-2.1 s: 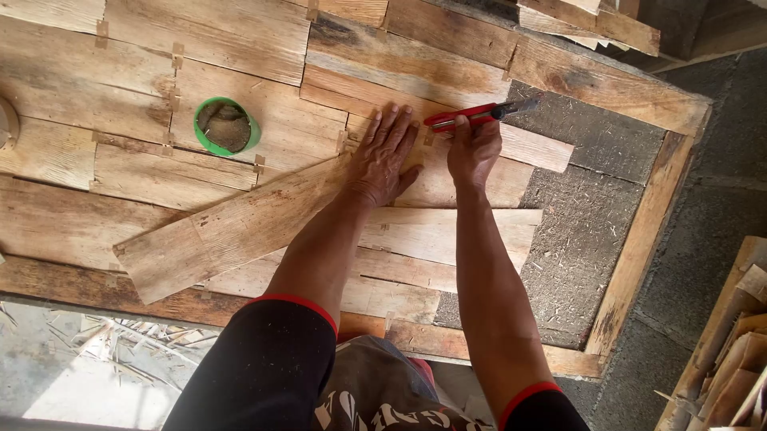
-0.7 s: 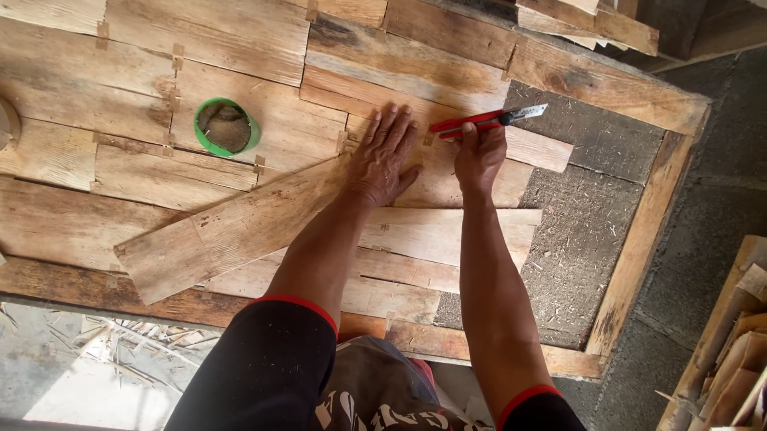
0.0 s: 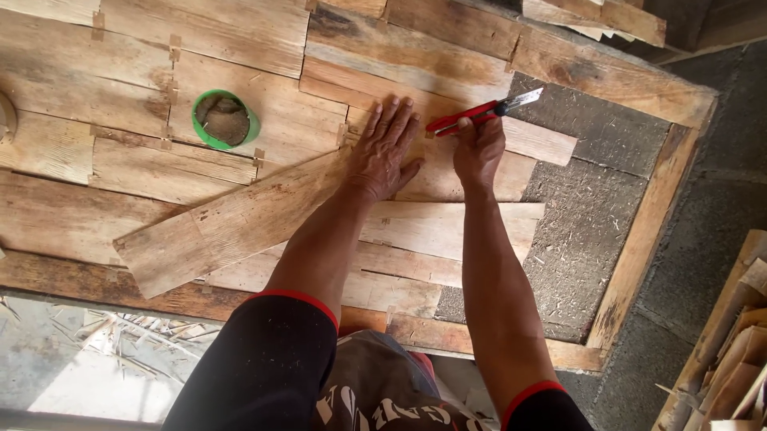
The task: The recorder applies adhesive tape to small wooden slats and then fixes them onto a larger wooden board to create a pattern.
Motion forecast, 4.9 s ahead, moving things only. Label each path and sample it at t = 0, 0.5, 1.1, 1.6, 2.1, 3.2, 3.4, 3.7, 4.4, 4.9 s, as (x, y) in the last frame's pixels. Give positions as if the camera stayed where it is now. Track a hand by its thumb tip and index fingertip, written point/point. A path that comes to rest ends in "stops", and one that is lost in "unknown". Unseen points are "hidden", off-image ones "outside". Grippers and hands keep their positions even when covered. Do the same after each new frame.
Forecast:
red utility knife: (483, 113) (476, 112) (480, 113) (482, 114) (541, 197) (518, 292) stops
left hand: (423, 161)/(415, 111) (424, 162)/(417, 110) (424, 158)/(416, 107) (423, 157)/(417, 106) (423, 154)/(416, 103) (423, 151)/(417, 104) (427, 148)/(416, 102) (420, 140)/(411, 105) (409, 149)/(399, 110) (368, 131)/(333, 93)
right hand: (464, 116)/(470, 120) (457, 116)/(462, 116) (461, 117)/(465, 116) (462, 119)/(467, 119) (526, 191)/(528, 186) (519, 300)/(547, 298) (517, 300)/(545, 298) (517, 299)/(542, 296) (518, 298)/(540, 293) (519, 293)/(539, 286)

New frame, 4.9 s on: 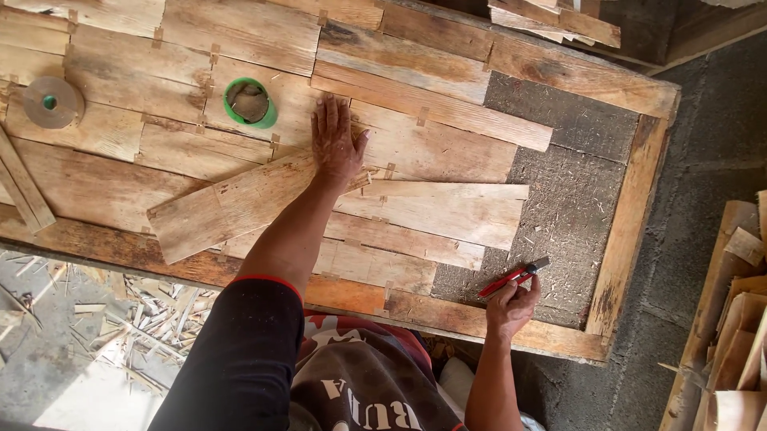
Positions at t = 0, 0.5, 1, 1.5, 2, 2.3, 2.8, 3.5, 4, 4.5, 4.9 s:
left hand: (369, 131)/(340, 100) (369, 129)/(345, 98) (368, 117)/(338, 81) (366, 117)/(335, 82) (363, 115)/(329, 81) (361, 116)/(330, 81) (361, 118)/(331, 82) (362, 113)/(336, 72) (350, 110)/(333, 74) (352, 111)/(336, 73) (343, 169)/(330, 133)

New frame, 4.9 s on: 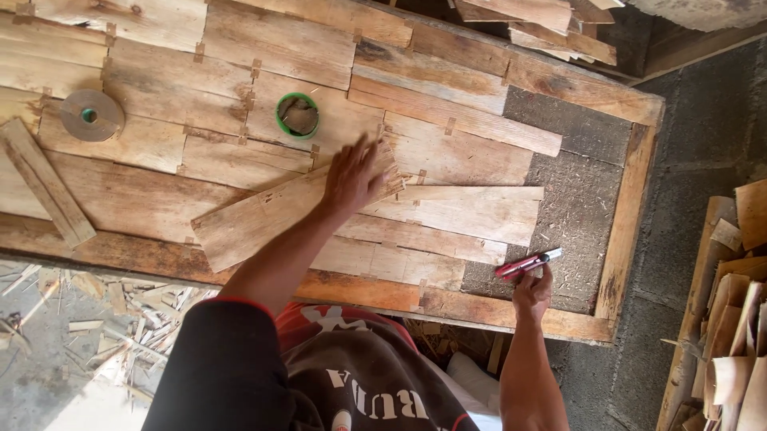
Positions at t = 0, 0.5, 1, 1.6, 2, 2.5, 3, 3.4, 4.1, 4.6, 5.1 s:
roll of brown tape: (91, 115) (91, 115) (91, 115) (91, 115) (88, 111) (96, 112) (102, 127) (291, 245) (388, 271) (383, 284) (381, 284)
left hand: (386, 174)/(373, 141) (262, 237)/(258, 238) (291, 236)/(256, 191) (156, 155)/(151, 150) (122, 146)/(90, 108) (125, 144)/(106, 116) (124, 151)/(87, 123) (299, 244)/(283, 216) (371, 264)/(339, 230) (376, 269)/(377, 254) (375, 272)/(373, 255)
right hand: (530, 271)/(544, 262) (497, 261)/(514, 252) (391, 249)/(394, 232) (383, 253)/(389, 235) (383, 254)/(389, 234) (383, 257)/(392, 236) (382, 260)/(395, 238) (348, 275)/(358, 247) (403, 273)/(404, 257) (416, 269)/(410, 260) (422, 271)/(422, 267)

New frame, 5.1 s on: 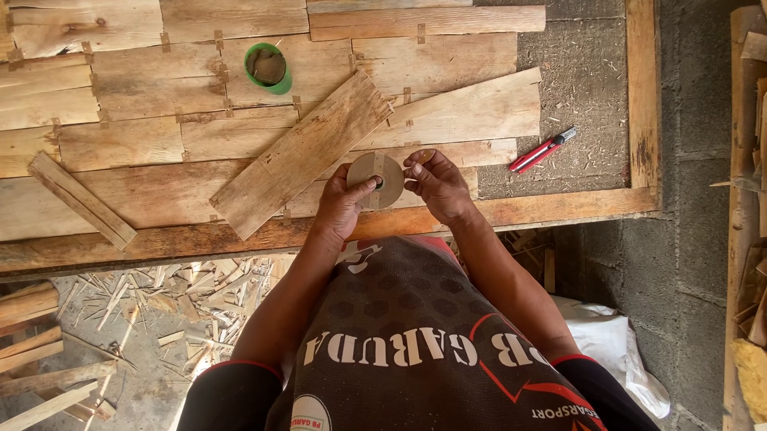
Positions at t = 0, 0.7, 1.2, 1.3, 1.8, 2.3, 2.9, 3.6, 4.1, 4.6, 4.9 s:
red utility knife: (542, 150) (542, 150) (542, 150) (542, 150) (543, 155) (547, 150) (470, 133) (394, 153) (424, 138) (424, 150) (419, 157)
roll of brown tape: (375, 181) (323, 175) (315, 176) (314, 175) (307, 161) (322, 169) (360, 190) (371, 215) (387, 185) (397, 187) (394, 192)
left hand: (373, 182)/(367, 168) (324, 175)/(317, 167) (314, 176)/(299, 165) (315, 175)/(297, 163) (321, 164)/(302, 163) (321, 163)/(320, 174) (376, 187)/(365, 181) (388, 193)/(382, 194) (384, 198)/(378, 189) (372, 196)/(371, 193) (375, 209)/(373, 206)
right hand: (416, 165)/(416, 162) (474, 151)/(472, 156) (497, 163)/(497, 164) (492, 169)/(495, 168) (518, 163)/(535, 153) (529, 172)/(551, 165) (460, 168)/(460, 145) (391, 196)/(385, 184) (410, 181)/(410, 172) (413, 186)/(412, 180) (410, 189)/(409, 185)

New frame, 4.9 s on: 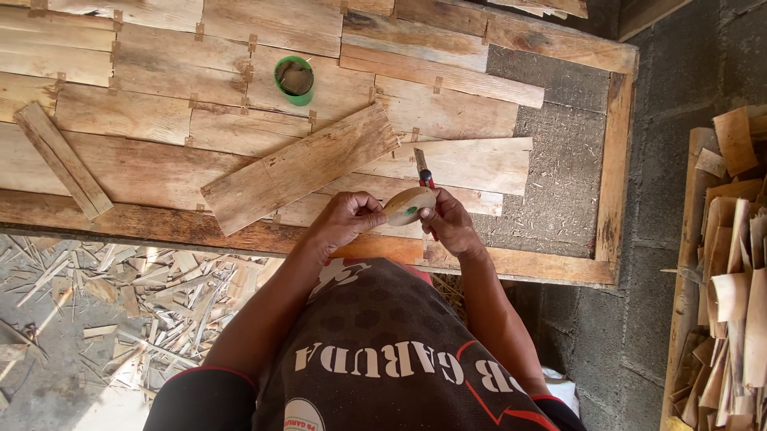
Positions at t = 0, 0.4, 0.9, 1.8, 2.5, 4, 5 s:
red utility knife: (427, 183) (417, 187) (425, 183) (413, 192) (413, 203) (407, 215) (405, 230)
roll of brown tape: (409, 206) (405, 205) (396, 199) (386, 203) (369, 203) (373, 230) (187, 147)
left hand: (384, 220)/(382, 218) (389, 211)/(386, 212) (371, 193)/(351, 200) (366, 186)/(372, 177) (385, 211)/(372, 171) (389, 251)/(393, 189) (221, 158)/(198, 103)
right hand: (420, 208)/(419, 204) (415, 208)/(411, 203) (407, 210)/(411, 203) (392, 222)/(401, 212) (418, 225)/(419, 204) (437, 226)/(413, 208) (427, 245)/(417, 226)

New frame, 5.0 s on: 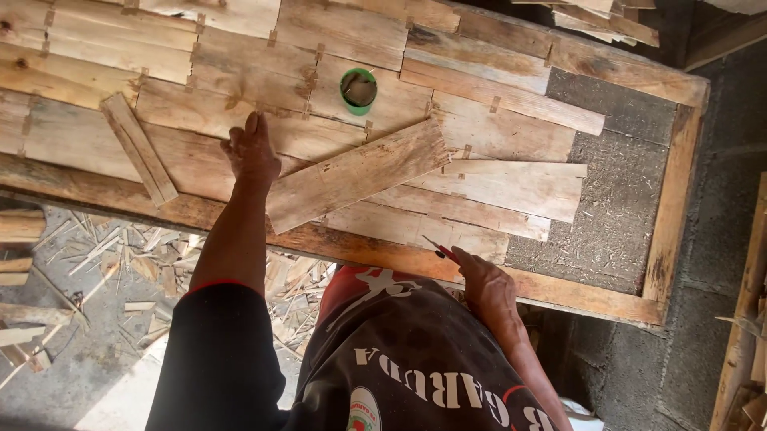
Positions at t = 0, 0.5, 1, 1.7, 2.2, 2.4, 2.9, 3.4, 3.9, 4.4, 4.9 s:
red utility knife: (445, 251) (451, 245) (466, 207) (467, 214) (483, 207) (499, 201) (525, 191) (517, 205) (452, 227) (474, 243) (482, 252)
strip of perforated brown tape: hidden hidden hidden (437, 219) (459, 214) (464, 217) (466, 221) (440, 221) (418, 215) (421, 223) (407, 226)
left hand: (271, 162)/(257, 109) (279, 165)/(248, 116) (395, 190)/(392, 182) (431, 224)/(423, 214) (429, 237)/(423, 224) (427, 245)/(421, 230) (409, 252)/(405, 239) (379, 239)/(376, 232) (426, 227)/(425, 229) (392, 220)/(391, 226) (360, 214)/(358, 219)
right hand: (463, 267)/(455, 247) (466, 263)/(463, 241) (438, 222)/(438, 220) (436, 220)/(447, 216) (479, 203)/(488, 209) (497, 195)/(506, 203) (525, 188)/(535, 195) (502, 198)/(502, 203) (438, 225)/(440, 223) (454, 232)/(456, 229) (460, 238)/(462, 237)

